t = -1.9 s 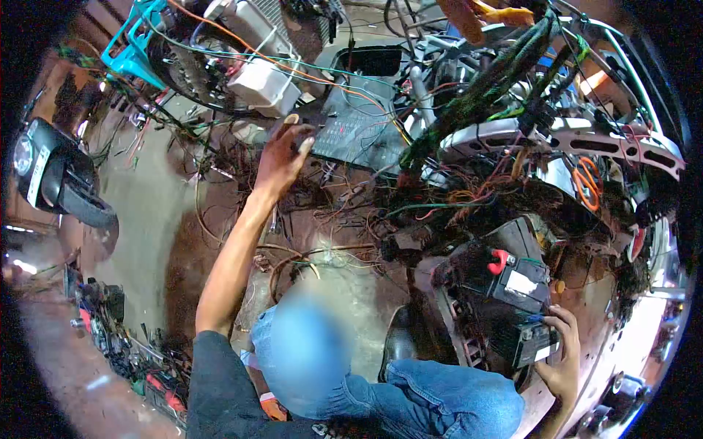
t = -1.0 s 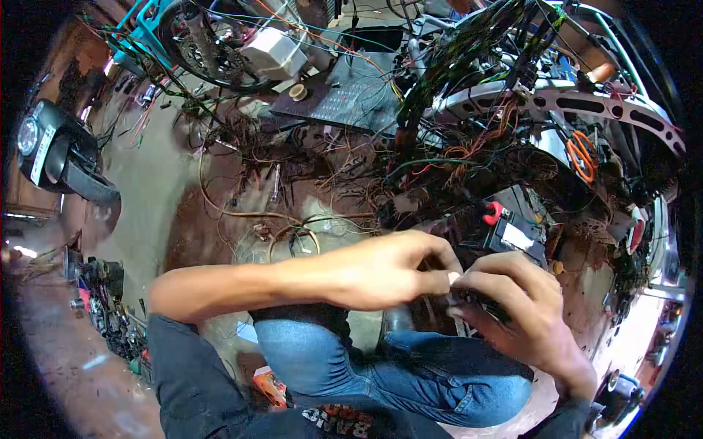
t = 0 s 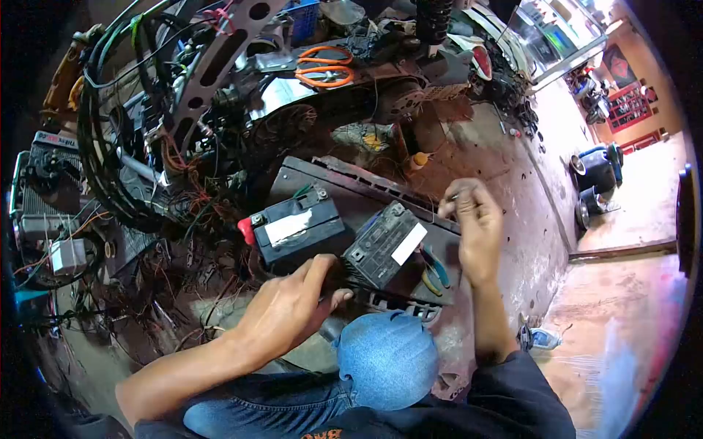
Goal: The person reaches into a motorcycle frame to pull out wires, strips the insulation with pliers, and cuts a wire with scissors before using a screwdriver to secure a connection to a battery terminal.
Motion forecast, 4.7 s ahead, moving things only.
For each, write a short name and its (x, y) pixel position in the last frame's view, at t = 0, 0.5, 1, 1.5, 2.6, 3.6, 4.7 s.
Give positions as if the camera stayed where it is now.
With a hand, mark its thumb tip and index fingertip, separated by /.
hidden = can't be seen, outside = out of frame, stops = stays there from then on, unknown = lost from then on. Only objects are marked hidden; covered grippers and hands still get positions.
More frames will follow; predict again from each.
small terminal bolt: (440, 209) (393, 192) (390, 200) (381, 202) hidden hidden hidden
left hand: (341, 298)/(329, 261) (346, 279)/(327, 263) (310, 304)/(297, 289) (246, 295)/(233, 281) (162, 312)/(166, 308) (214, 363)/(222, 361) (238, 362)/(241, 362)
right hand: (463, 188)/(448, 193) (415, 181)/(402, 174) (404, 210)/(403, 197) (397, 206)/(394, 194) (402, 206)/(398, 188) (395, 199)/(401, 175) (367, 214)/(387, 180)

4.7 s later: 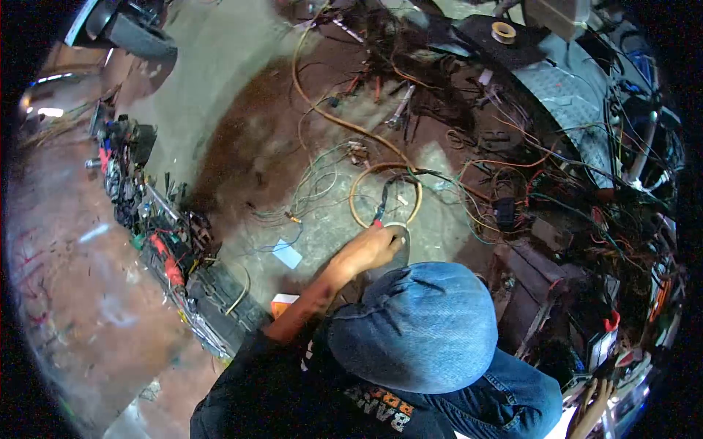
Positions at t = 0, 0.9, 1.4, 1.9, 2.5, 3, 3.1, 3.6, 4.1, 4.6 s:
small terminal bolt: hidden hidden hidden (359, 151) (611, 350) (571, 410) (582, 425) (583, 411) (579, 392) hidden
left hand: (403, 242)/(397, 239) (346, 186)/(343, 177) (352, 166)/(352, 152) (361, 153)/(359, 145) (604, 365)/(632, 316) (583, 406)/(603, 374) (590, 413)/(612, 383) (574, 398)/(596, 375) (565, 354)/(567, 336) (447, 241)/(444, 237)
right hand: (592, 380)/(601, 378) (589, 387)/(601, 381) (587, 388)/(594, 385) (601, 397)/(608, 388) (585, 410)/(617, 395) (572, 437)/(592, 423) outside/(585, 433) (574, 419)/(585, 414) (573, 402)/(584, 397) (579, 393)/(583, 393)

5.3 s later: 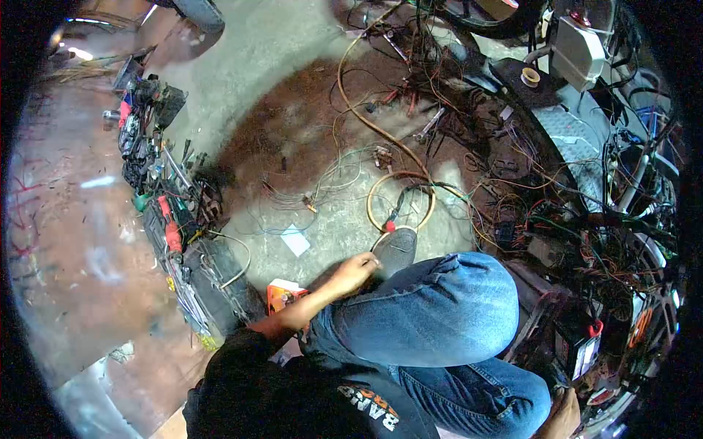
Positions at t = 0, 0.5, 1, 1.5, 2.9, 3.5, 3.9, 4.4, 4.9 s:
short green wire: hidden hidden hidden hidden (397, 211) (440, 207) (376, 107) (353, 151) (338, 183)
left hand: (376, 264)/(379, 266) (356, 245)/(358, 248) (375, 240)/(377, 241) (367, 231)/(363, 226) (390, 223)/(386, 215) (438, 222)/(449, 219) (375, 65)/(401, 69) (315, 195)/(294, 184) (292, 218)/(266, 217)

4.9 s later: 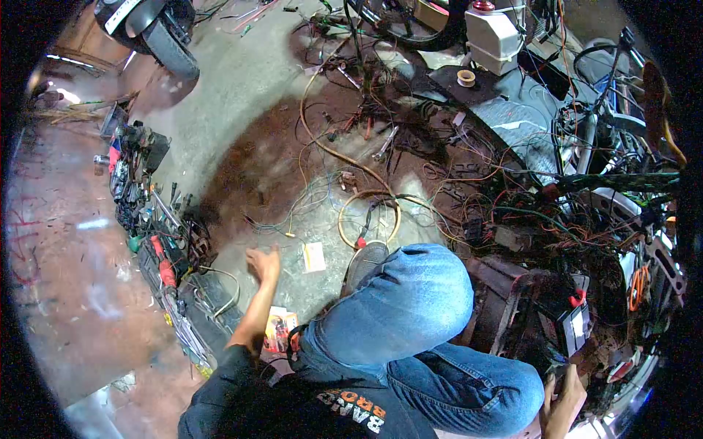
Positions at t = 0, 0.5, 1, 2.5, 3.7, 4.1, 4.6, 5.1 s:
orange-handled scissors: (636, 285) (636, 285) (636, 285) (636, 285) (636, 285) (638, 276) (636, 284) (612, 380)
short green wire: (292, 200) (289, 222) (381, 166) hidden (579, 327) (590, 313) (623, 246) (623, 256)
left hand: (273, 246)/(249, 248) (276, 195)/(294, 193) (397, 62)/(387, 72) (558, 378)/(553, 304) (579, 326)/(543, 329) (589, 309)/(548, 323) (601, 258)/(581, 294) (599, 286)/(597, 276)
right hand: (554, 376)/(565, 371) (557, 375)/(561, 378) (478, 367)/(561, 269) (559, 392)/(571, 382) (636, 365)/(627, 362) (642, 306)/(655, 295) (643, 292)/(659, 278) (608, 391)/(632, 366)

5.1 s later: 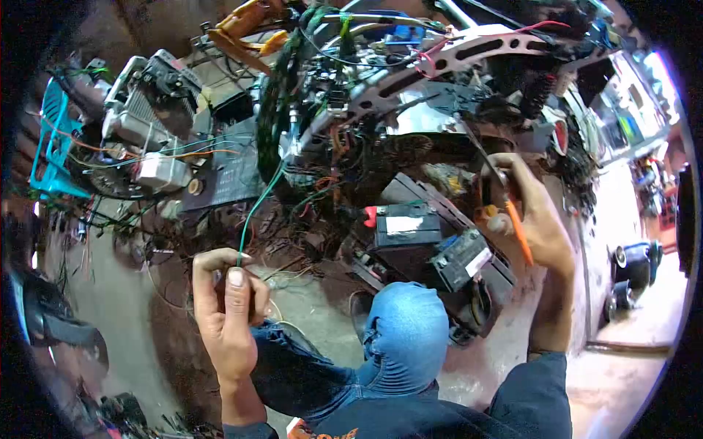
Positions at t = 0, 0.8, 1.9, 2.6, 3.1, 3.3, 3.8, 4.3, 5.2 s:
orange-handled scissors: (501, 195) (320, 291) (328, 309) (327, 299) (305, 317) (305, 289) (329, 272) (326, 267) (328, 290)
short green wire: (250, 215) (248, 230) (291, 256) (276, 285) (274, 258) (283, 245) (246, 266) (213, 286) (212, 284)
left hand: (236, 269)/(240, 260) (242, 287)/(235, 258) (259, 305)/(274, 258) (273, 294)/(287, 274) (255, 311)/(255, 292) (249, 287)/(261, 279) (243, 280)/(255, 273) (270, 280)/(281, 281) (255, 289)/(251, 322)
right hand: (477, 229)/(491, 168) (299, 343)/(298, 273) (307, 355)/(296, 308) (307, 348)/(301, 293) (315, 356)/(307, 302) (315, 329)/(312, 268) (315, 307)/(314, 247) (311, 303)/(310, 244) (325, 318)/(307, 275)

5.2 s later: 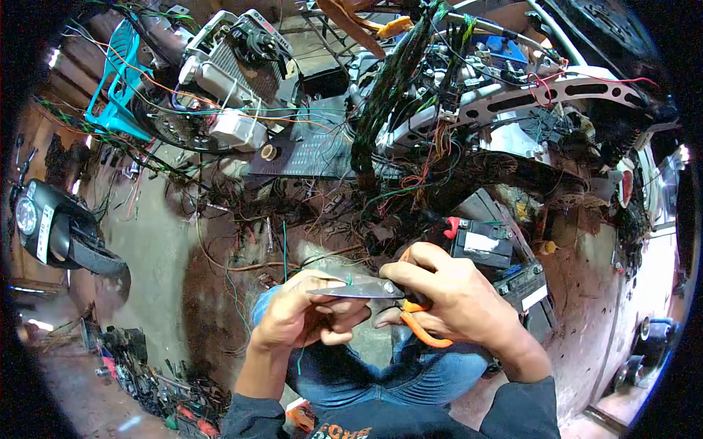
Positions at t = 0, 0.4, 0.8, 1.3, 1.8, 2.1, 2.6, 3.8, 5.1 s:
orange-handled scissors: (395, 292) (396, 293) (397, 282) (455, 248) (423, 266) (419, 272) (405, 269) (404, 265) (467, 244)
short green wire: (286, 263) (281, 263) (289, 261) (339, 339) (335, 342) (332, 331) (350, 275) (364, 247) hidden
left hand: (335, 280)/(316, 311) (333, 284)/(332, 310) (362, 272)/(369, 281) (319, 248)/(318, 278) (322, 250)/(347, 255) (303, 249)/(323, 247) (306, 235)/(320, 228) (360, 255)/(367, 263) (323, 282)/(324, 308)
right hand: (391, 321)/(387, 275) (390, 320)/(386, 275) (369, 316)/(387, 276) (430, 251)/(431, 235) (384, 293)/(405, 264) (372, 288)/(396, 246) (374, 291)/(377, 266) (380, 301)/(394, 256) (454, 225)/(460, 216)

